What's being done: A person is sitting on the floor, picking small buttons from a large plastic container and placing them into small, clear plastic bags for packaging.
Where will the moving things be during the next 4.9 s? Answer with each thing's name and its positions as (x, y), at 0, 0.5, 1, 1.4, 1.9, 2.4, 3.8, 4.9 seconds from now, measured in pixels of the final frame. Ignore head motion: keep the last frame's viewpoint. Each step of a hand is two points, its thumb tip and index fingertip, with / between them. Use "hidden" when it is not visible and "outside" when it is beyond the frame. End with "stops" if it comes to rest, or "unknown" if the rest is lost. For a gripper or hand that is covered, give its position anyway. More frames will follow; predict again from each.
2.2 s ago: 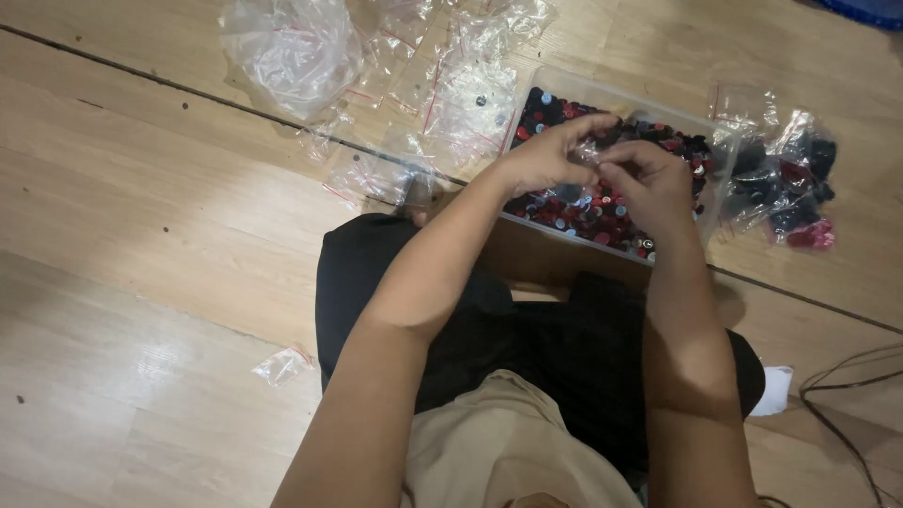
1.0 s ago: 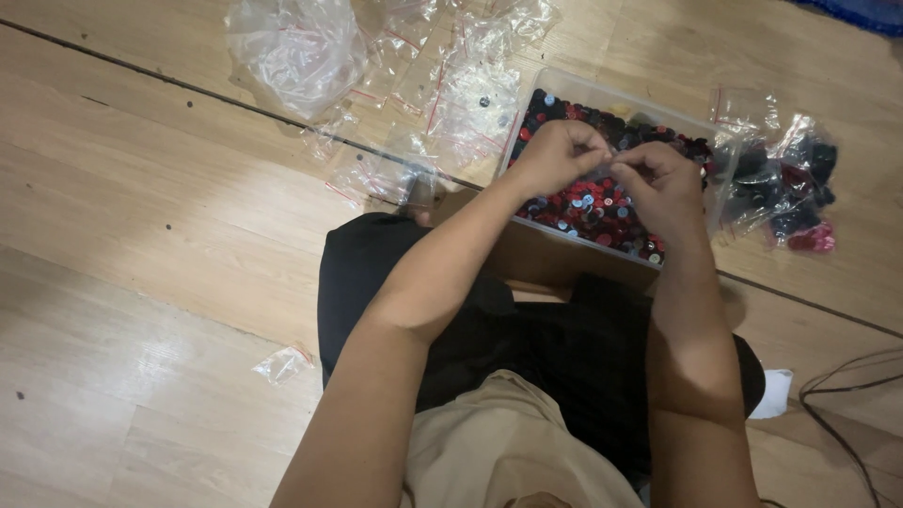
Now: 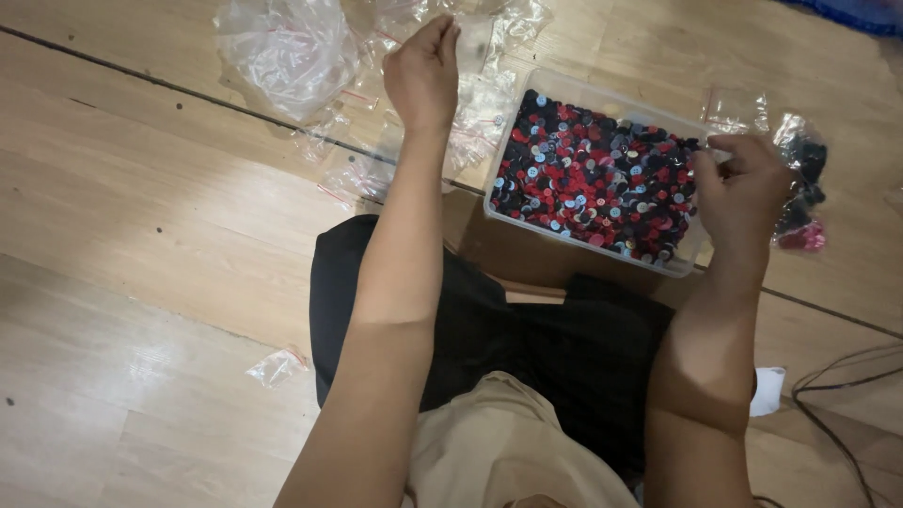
small clear zip bag: (471, 45) (475, 41) (575, 134) (603, 159) (603, 160) (601, 160) (602, 147) (590, 131)
left hand: (453, 26)/(447, 17) (442, 23)/(443, 4) (564, 89)/(572, 71) (584, 192)/(627, 122) (583, 188)/(617, 125) (585, 189)/(621, 124) (593, 154)/(611, 123) (589, 146)/(596, 112)
right hand: (702, 157)/(711, 144) (665, 160)/(675, 144) (598, 161)/(588, 161) (612, 160)/(612, 163) (619, 154)/(614, 152) (616, 157)/(606, 160) (630, 158)/(631, 156) (605, 166)/(606, 154)

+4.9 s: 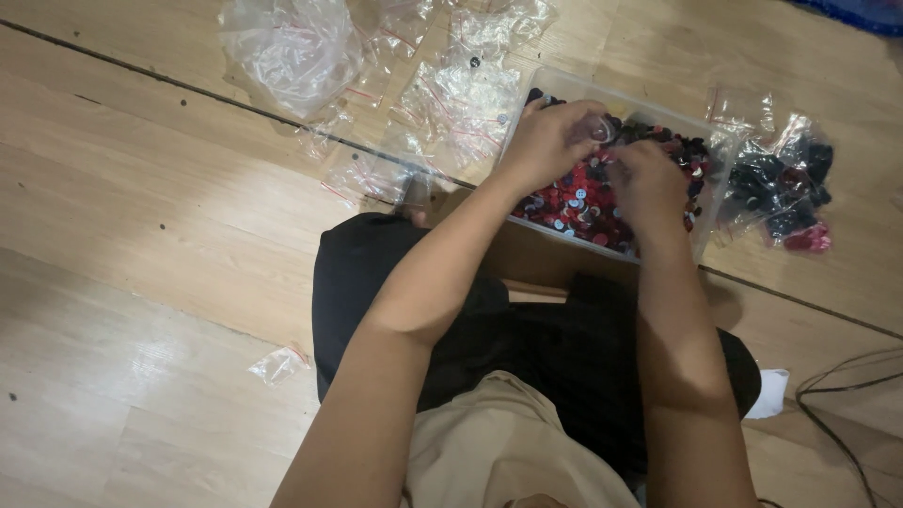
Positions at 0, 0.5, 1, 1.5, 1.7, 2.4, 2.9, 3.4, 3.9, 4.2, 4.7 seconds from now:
small clear zip bag: (595, 131) (596, 146) (595, 154) (606, 165) (600, 155) (610, 166) (596, 157) (604, 161) (589, 153) (588, 152) (598, 158)
left hand: (594, 146)/(601, 112) (591, 160)/(605, 124) (600, 169)/(612, 130) (603, 178)/(620, 143) (602, 172)/(618, 134) (608, 185)/(627, 148) (592, 170)/(604, 138) (599, 170)/(615, 145) (589, 168)/(600, 133) (580, 168)/(598, 133) (594, 171)/(611, 141)
right hand: (610, 166)/(611, 154) (626, 168)/(618, 164) (642, 163)/(643, 157) (635, 166)/(639, 155) (656, 154)/(655, 143) (646, 156)/(645, 145) (631, 168)/(629, 163) (632, 154)/(634, 144) (616, 176)/(612, 173) (630, 175)/(627, 168) (642, 161)/(642, 152)

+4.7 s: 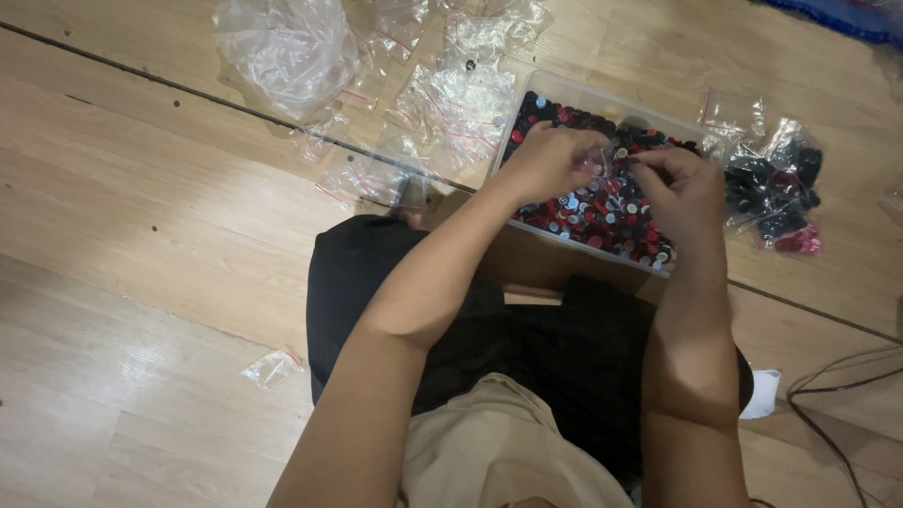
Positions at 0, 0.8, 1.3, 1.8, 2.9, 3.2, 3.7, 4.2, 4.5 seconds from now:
small clear zip bag: (594, 161) (596, 165) (581, 133) (587, 153) (583, 158) (593, 174) (584, 144) (600, 165) (590, 153)
left hand: (589, 174)/(607, 144) (597, 185)/(613, 148) (583, 151)/(593, 115) (586, 174)/(600, 137) (580, 175)/(597, 139) (587, 187)/(608, 152) (582, 161)/(596, 120) (599, 178)/(614, 140) (593, 171)/(604, 129)
right hand: (637, 164)/(637, 155) (625, 162)/(629, 159) (586, 191)/(586, 176) (615, 160)/(617, 146) (642, 158)/(644, 167) (615, 168)/(622, 172) (598, 180)/(599, 171) (641, 159)/(639, 144) (609, 190)/(613, 178)

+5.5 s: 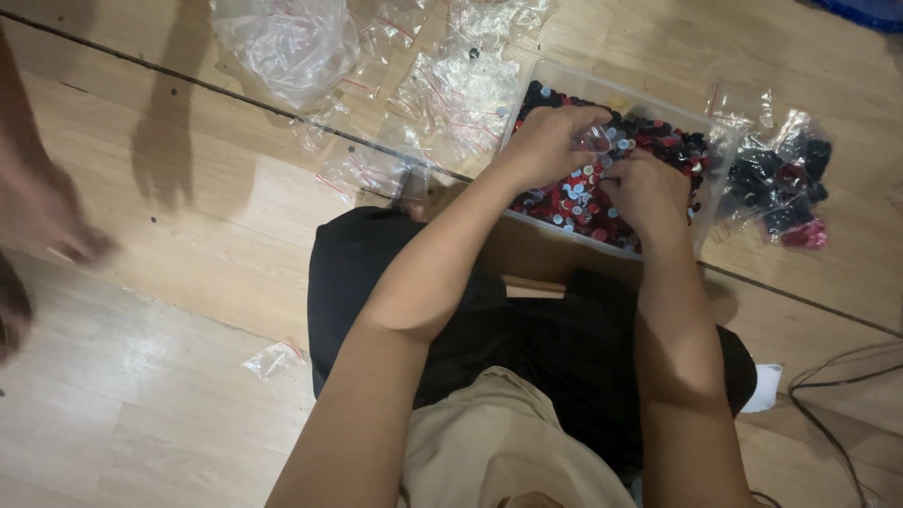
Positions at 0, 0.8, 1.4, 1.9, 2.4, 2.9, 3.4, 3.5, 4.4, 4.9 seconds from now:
small clear zip bag: (591, 140) (606, 162) (588, 135) (591, 146) (593, 133) (574, 112) (581, 130) (583, 131) (592, 148) (594, 126)
left hand: (594, 156)/(608, 113) (617, 185)/(629, 140) (590, 151)/(599, 108) (594, 163)/(607, 121) (591, 153)/(605, 109) (577, 130)/(586, 85) (584, 146)/(595, 107) (584, 148)/(596, 105) (590, 165)/(606, 126) (602, 143)/(612, 103)
right hand: (606, 189)/(608, 179) (639, 160)/(639, 152) (610, 177)/(613, 170) (652, 161)/(652, 149) (626, 209)/(637, 186) (596, 178)/(595, 164) (646, 164)/(646, 153) (662, 158)/(653, 151) (645, 170)/(646, 163) (612, 176)/(616, 163)

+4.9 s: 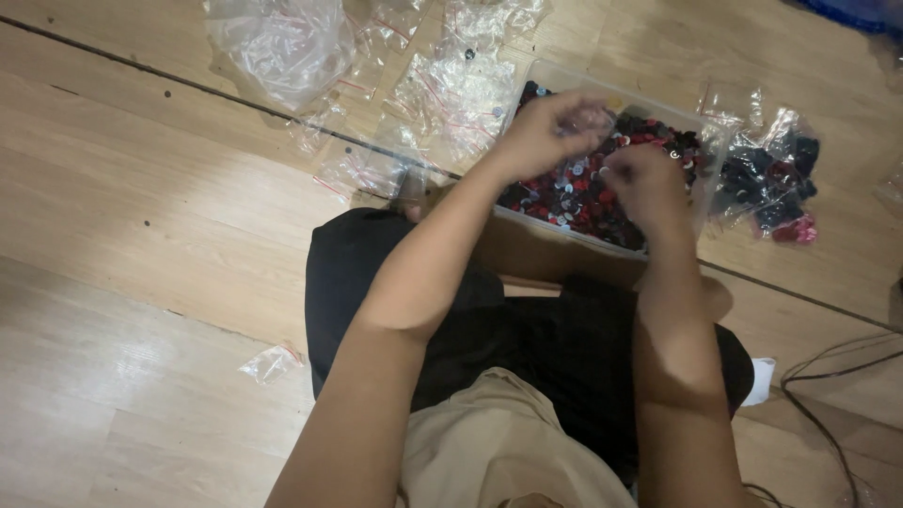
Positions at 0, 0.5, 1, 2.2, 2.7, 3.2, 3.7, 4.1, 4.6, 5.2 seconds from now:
small clear zip bag: (588, 123) (589, 129) (597, 138) (578, 123) (609, 165) (606, 163) (582, 125) (598, 152) stops
left hand: (596, 140)/(605, 100) (594, 145)/(607, 112) (596, 156)/(614, 116) (580, 142)/(598, 100) (605, 186)/(632, 147) (605, 183)/(633, 146) (585, 144)/(599, 99) (593, 176)/(616, 137) (598, 164)/(618, 121) (595, 172)/(619, 129)
right hand: (606, 172)/(610, 159) (624, 173)/(632, 172) (627, 153)/(632, 144) (587, 181)/(592, 174) (649, 156)/(662, 149) (627, 169)/(636, 158) (586, 198)/(588, 189) (652, 152)/(652, 143) (647, 159)/(651, 143) (651, 158)/(646, 152)

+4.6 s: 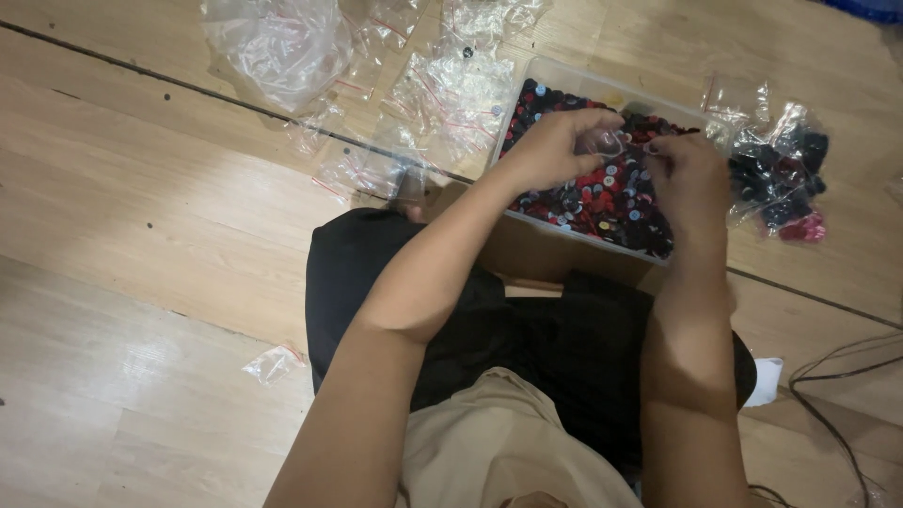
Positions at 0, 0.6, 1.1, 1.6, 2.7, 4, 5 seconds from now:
small clear zip bag: (601, 143) (605, 148) (609, 160) (592, 130) (602, 152) (597, 149) (584, 129)
left hand: (600, 162)/(620, 118) (597, 170)/(621, 127) (606, 178)/(633, 138) (590, 152)/(609, 106) (599, 172)/(621, 130) (594, 171)/(620, 129) (584, 151)/(598, 108)
right hand: (650, 157)/(654, 141) (654, 156)/(649, 150) (647, 156)/(644, 143) (628, 157)/(628, 141) (649, 140)/(649, 134) (636, 151)/(645, 129) (604, 173)/(602, 167)

